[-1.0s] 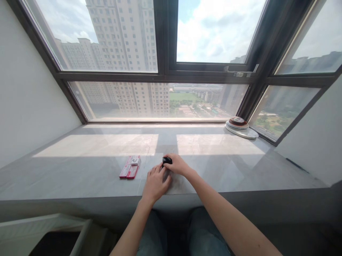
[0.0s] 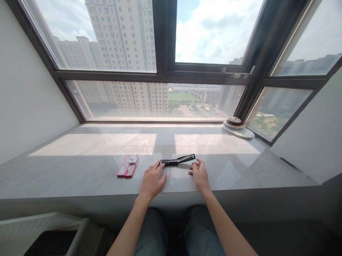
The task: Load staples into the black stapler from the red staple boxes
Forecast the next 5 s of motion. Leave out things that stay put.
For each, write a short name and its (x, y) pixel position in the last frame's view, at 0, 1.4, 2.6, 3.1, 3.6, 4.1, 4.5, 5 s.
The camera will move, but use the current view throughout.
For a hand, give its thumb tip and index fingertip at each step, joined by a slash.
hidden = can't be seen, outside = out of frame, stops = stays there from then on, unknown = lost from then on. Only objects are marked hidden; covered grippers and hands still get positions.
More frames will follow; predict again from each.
red staple box: (130, 171) (174, 177) (169, 176) (177, 176) stops
left hand: (165, 173)/(166, 164) (174, 181)/(174, 172) (169, 180)/(170, 171) (169, 181)/(170, 170) (172, 183)/(171, 173) (164, 168)/(162, 162) (164, 169)/(164, 166) (164, 169)/(163, 166)
right hand: (195, 163)/(195, 160) (181, 173)/(183, 178) (174, 177)/(173, 177) (187, 175)/(188, 173) (180, 182)/(180, 174) (174, 172)/(173, 170) (168, 164)/(167, 163) (169, 163)/(171, 164)

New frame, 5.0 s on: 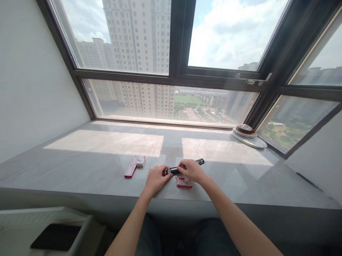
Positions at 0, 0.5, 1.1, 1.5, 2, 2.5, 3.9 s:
black stapler: (183, 168) (184, 169) (177, 168) (181, 169) (200, 178) (196, 181) (192, 181)
left hand: (172, 174)/(171, 170) (172, 175)/(170, 170) (172, 175)/(171, 170) (172, 173)/(169, 170) (192, 190)/(186, 170) (187, 182)/(176, 178) (143, 182)/(140, 172)
right hand: (178, 168)/(179, 169) (197, 172)/(200, 174) (183, 166)/(182, 160) (182, 170)/(183, 165) (201, 174)/(199, 172) (197, 177)/(195, 174) (193, 177)/(192, 175)

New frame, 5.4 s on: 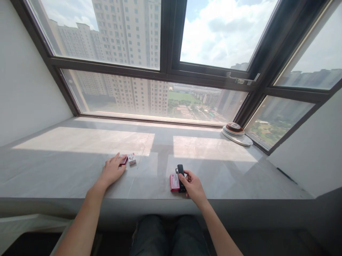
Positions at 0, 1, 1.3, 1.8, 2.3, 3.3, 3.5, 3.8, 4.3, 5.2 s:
black stapler: (181, 178) (182, 178) (181, 178) (182, 179) (181, 179) (219, 171) (226, 171) stops
red staple box: (123, 161) (175, 180) (174, 180) (174, 180) (173, 181) (216, 176) (223, 176) stops
small white box: (132, 159) (132, 159) (132, 159) (160, 167) (168, 168) (210, 164) (217, 164) stops
left hand: (125, 164)/(126, 157) (181, 194)/(180, 170) (139, 158)/(134, 153) (160, 164)/(160, 163) (168, 164)/(168, 163) (212, 165)/(207, 161) (219, 164)/(213, 161) (211, 165)/(202, 160) (163, 182)/(164, 170) (168, 176)/(167, 165)
right hand: (182, 175)/(182, 172) (183, 174)/(182, 172) (184, 183)/(187, 175) (175, 193)/(177, 179) (176, 192)/(176, 181) (218, 186)/(216, 181) (223, 185)/(222, 180) (228, 187)/(236, 168) (184, 187)/(186, 174) (181, 177)/(185, 166)

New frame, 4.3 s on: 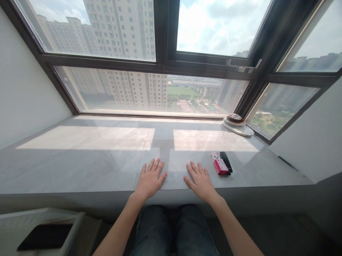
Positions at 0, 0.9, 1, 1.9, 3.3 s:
left hand: (165, 174)/(165, 162) (169, 168)/(168, 157) (169, 168)/(167, 157) unknown
right hand: (186, 177)/(187, 165) (182, 168)/(186, 158) unknown

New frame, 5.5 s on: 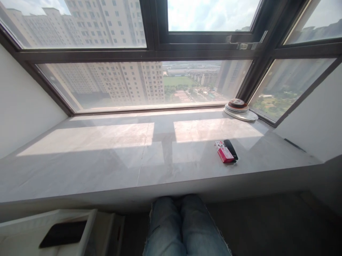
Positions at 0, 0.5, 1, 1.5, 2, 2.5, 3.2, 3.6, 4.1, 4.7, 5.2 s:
black stapler: (231, 150) (231, 150) (231, 150) (231, 150) (205, 152) (195, 156) (198, 158) (197, 162) (183, 158) (187, 157) (188, 157)
red staple box: hidden hidden hidden hidden hidden hidden (162, 162) (166, 160) (179, 171) stops
red staple box: (226, 154) (226, 154) (226, 154) (226, 154) (200, 157) (163, 160) (138, 167) (137, 169) stops
small white box: (220, 145) (220, 145) (220, 145) (220, 145) (196, 148) (167, 147) stops

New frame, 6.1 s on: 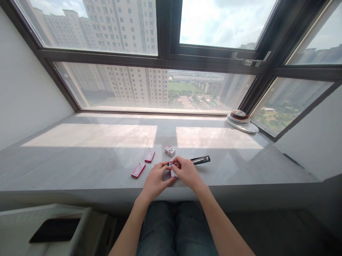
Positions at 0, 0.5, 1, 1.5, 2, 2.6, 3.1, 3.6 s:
black stapler: (190, 162) (190, 162) (188, 162) (177, 163) (178, 162) (185, 164) (179, 162) (164, 167)
red staple box: (174, 174) (183, 172) (183, 172) (182, 173) (151, 171) hidden hidden hidden
small white box: (170, 151) (170, 151) (170, 151) (170, 151) (170, 151) (170, 151) (167, 151) (157, 158)
left hand: (174, 178)/(174, 171) (173, 173)/(170, 176) (178, 170)/(176, 167) (184, 173)/(177, 169) (155, 171)/(150, 173) (163, 165)/(159, 152) (172, 160)/(169, 149) (159, 170)/(163, 160)
right hand: (174, 165)/(173, 166) (193, 170)/(195, 175) (203, 159)/(202, 156) (174, 163)/(177, 159) (176, 162)/(180, 160) (181, 160)/(183, 160) (175, 157)/(177, 157) (163, 162)/(164, 161)

